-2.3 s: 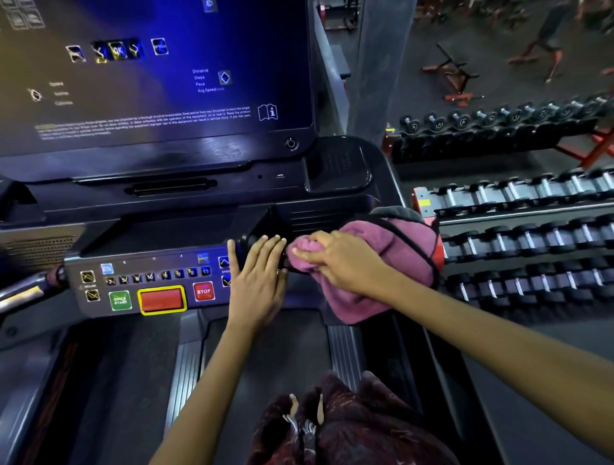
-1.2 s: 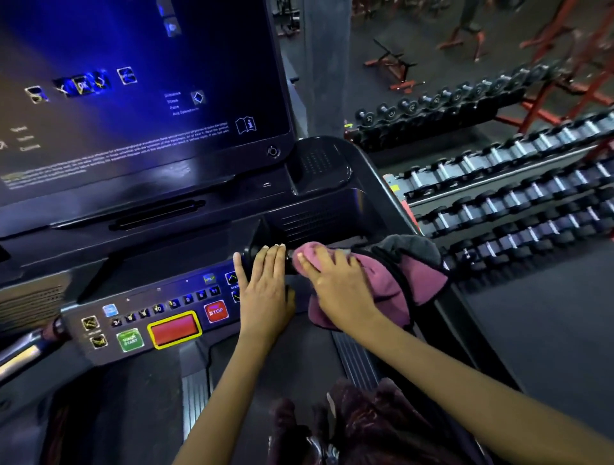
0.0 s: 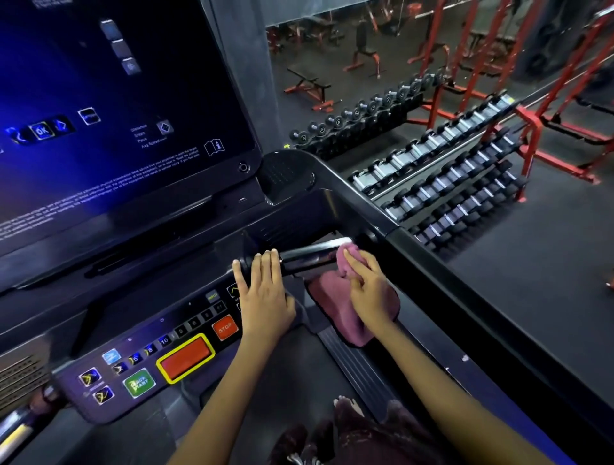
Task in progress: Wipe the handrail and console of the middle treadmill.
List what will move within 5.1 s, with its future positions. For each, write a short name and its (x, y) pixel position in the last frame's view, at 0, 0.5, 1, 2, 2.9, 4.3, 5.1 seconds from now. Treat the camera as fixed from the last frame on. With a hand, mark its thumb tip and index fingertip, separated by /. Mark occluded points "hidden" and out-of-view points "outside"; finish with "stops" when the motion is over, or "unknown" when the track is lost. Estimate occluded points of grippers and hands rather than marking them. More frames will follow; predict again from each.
pink and grey cleaning cloth: (347, 299) (324, 300) (329, 315) (290, 331) (347, 299) (330, 291) (375, 298)
left hand: (281, 303)/(266, 260) (279, 298)/(266, 259) (274, 302)/(267, 261) (291, 290)/(273, 243) (292, 295)/(271, 246) (286, 288)/(266, 257) (288, 285)/(266, 258)
right hand: (355, 276)/(349, 249) (351, 273)/(347, 264) (347, 274)/(344, 265) (291, 286)/(286, 281) (361, 261)/(361, 245) (308, 272)/(287, 249) (357, 258)/(340, 236)

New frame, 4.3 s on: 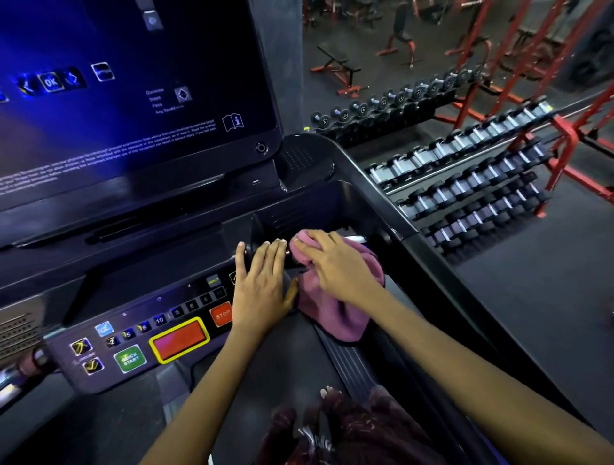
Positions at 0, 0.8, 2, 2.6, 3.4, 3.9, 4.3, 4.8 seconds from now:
pink and grey cleaning cloth: (336, 290) (382, 305) (421, 238) (403, 238) (373, 181) (345, 200) (330, 207) (355, 199)
left hand: (290, 281)/(273, 246) (292, 279)/(273, 247) (319, 285)/(303, 242) (323, 276)/(304, 241) (327, 267)/(302, 243) (327, 269)/(302, 243) (329, 270)/(303, 243) (318, 278)/(302, 242)
right hand: (315, 267)/(296, 240) (368, 261)/(354, 235) (383, 203)/(373, 197) (369, 204)/(365, 186) (340, 184)/(324, 171) (311, 207)/(294, 205) (285, 206)/(273, 204) (315, 192)/(300, 194)

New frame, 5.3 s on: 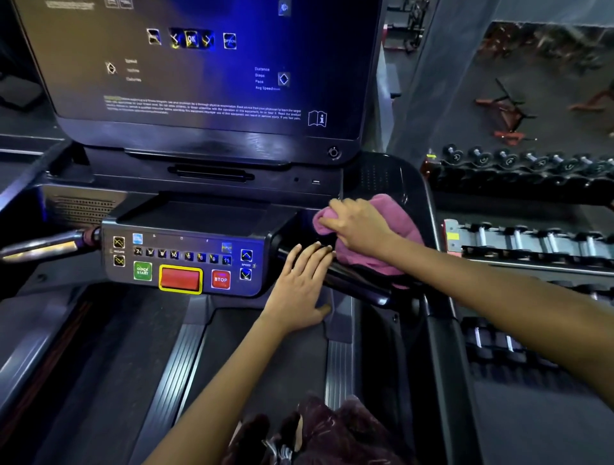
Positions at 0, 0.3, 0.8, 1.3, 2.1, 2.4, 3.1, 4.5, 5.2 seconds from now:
pink and grey cleaning cloth: (374, 236) (362, 232) (375, 243) (226, 277) (29, 321) (76, 296) (79, 287) (34, 304) (36, 301)
left hand: (327, 309)/(325, 252) (326, 313)/(326, 257) (345, 273)/(309, 222) (175, 221)/(186, 218) outside/(7, 263) (3, 280)/(30, 247) (32, 311)/(29, 258) outside outside
right hand: (347, 233)/(336, 229) (328, 229)/(321, 226) (337, 215)/(320, 197) (159, 210)/(154, 194) outside (51, 240)/(56, 220) (66, 252)/(70, 239) (23, 270)/(19, 257) (13, 270)/(23, 254)

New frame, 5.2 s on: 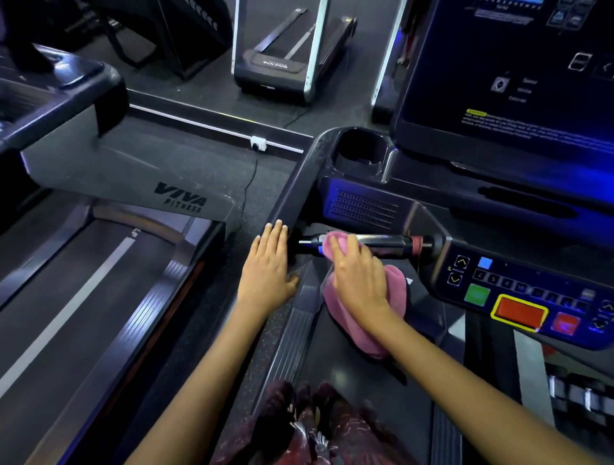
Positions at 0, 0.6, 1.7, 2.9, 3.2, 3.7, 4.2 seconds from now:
pink and grey cleaning cloth: (363, 299) (332, 293) (350, 296) (345, 291) (344, 314) (328, 315) (312, 316)
left hand: (299, 268)/(282, 219) (288, 287)/(273, 238) (303, 272)/(278, 233) (310, 264)/(308, 225) (307, 260)/(309, 222) (304, 258)/(309, 222) (299, 252)/(308, 223)
right hand: (346, 265)/(338, 247) (316, 245)/(311, 239) (339, 268)/(335, 249) (390, 262)/(391, 252) (392, 272)/(385, 267) (368, 271)/(362, 271) (332, 269)/(320, 270)

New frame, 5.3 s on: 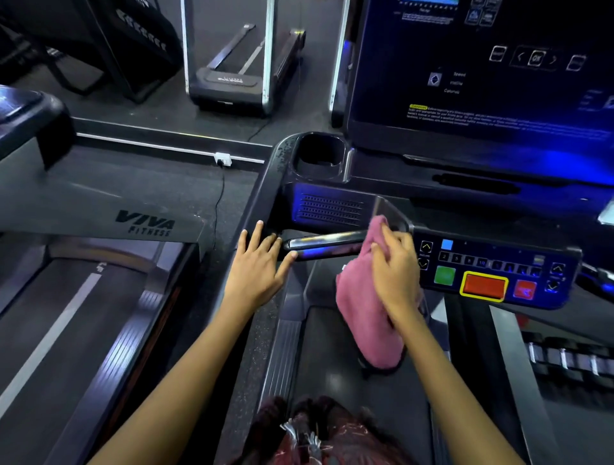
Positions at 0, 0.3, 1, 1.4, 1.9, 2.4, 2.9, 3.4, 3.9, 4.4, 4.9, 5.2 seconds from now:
pink and grey cleaning cloth: (372, 302) (345, 287) (376, 285) (334, 293) (350, 284) (356, 271) (339, 231) (326, 205) (315, 193) (322, 181) (322, 192) (307, 174)
left hand: (295, 253)/(275, 238) (292, 250)/(277, 238) (292, 247)/(279, 241) (287, 248)/(280, 236) (293, 248)/(279, 242) (304, 228)/(289, 222) (290, 200)/(276, 181) (282, 194)/(257, 170) (281, 193)/(257, 168) (270, 187)/(260, 173) (264, 189)/(258, 170) (269, 184)/(259, 172)
right hand: (378, 243)/(377, 224) (326, 265)/(325, 244) (357, 263)/(354, 240) (317, 267)/(312, 248) (333, 259)/(334, 241) (351, 212)/(343, 208) (340, 167)/(327, 167) (293, 175)/(299, 171) (302, 153)/(304, 160) (292, 156)/(295, 165) (282, 174)/(276, 164) (273, 148)/(277, 148)

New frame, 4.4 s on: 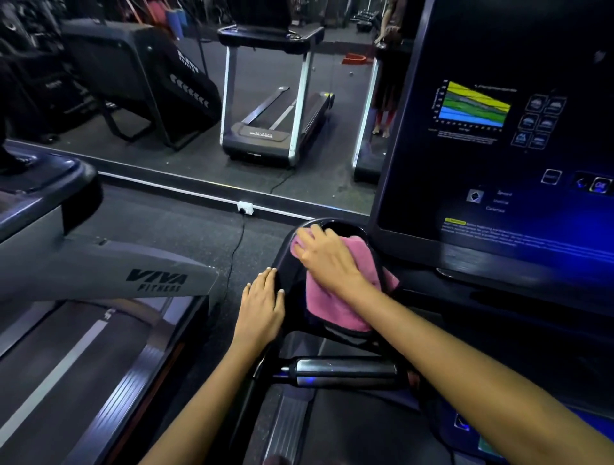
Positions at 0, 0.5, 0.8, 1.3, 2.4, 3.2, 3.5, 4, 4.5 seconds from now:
pink and grey cleaning cloth: (341, 286) (340, 296) (324, 269) (325, 257) (336, 255) (328, 294) (332, 326) (345, 328) (387, 338)
left hand: (281, 290)/(273, 267) (275, 288)/(270, 264) (281, 284)/(271, 266) (295, 290)/(271, 265) (289, 284)/(267, 264) (286, 286)/(266, 266) (278, 295)/(267, 269) (283, 286)/(272, 269) (281, 285)/(271, 269)
right hand: (308, 257)/(312, 264) (296, 272)/(291, 258) (290, 240)/(295, 237) (309, 235)/(301, 225) (350, 223)/(356, 221) (342, 257)/(348, 253) (344, 284)/(352, 284) (328, 285)/(326, 279) (363, 303)/(352, 290)

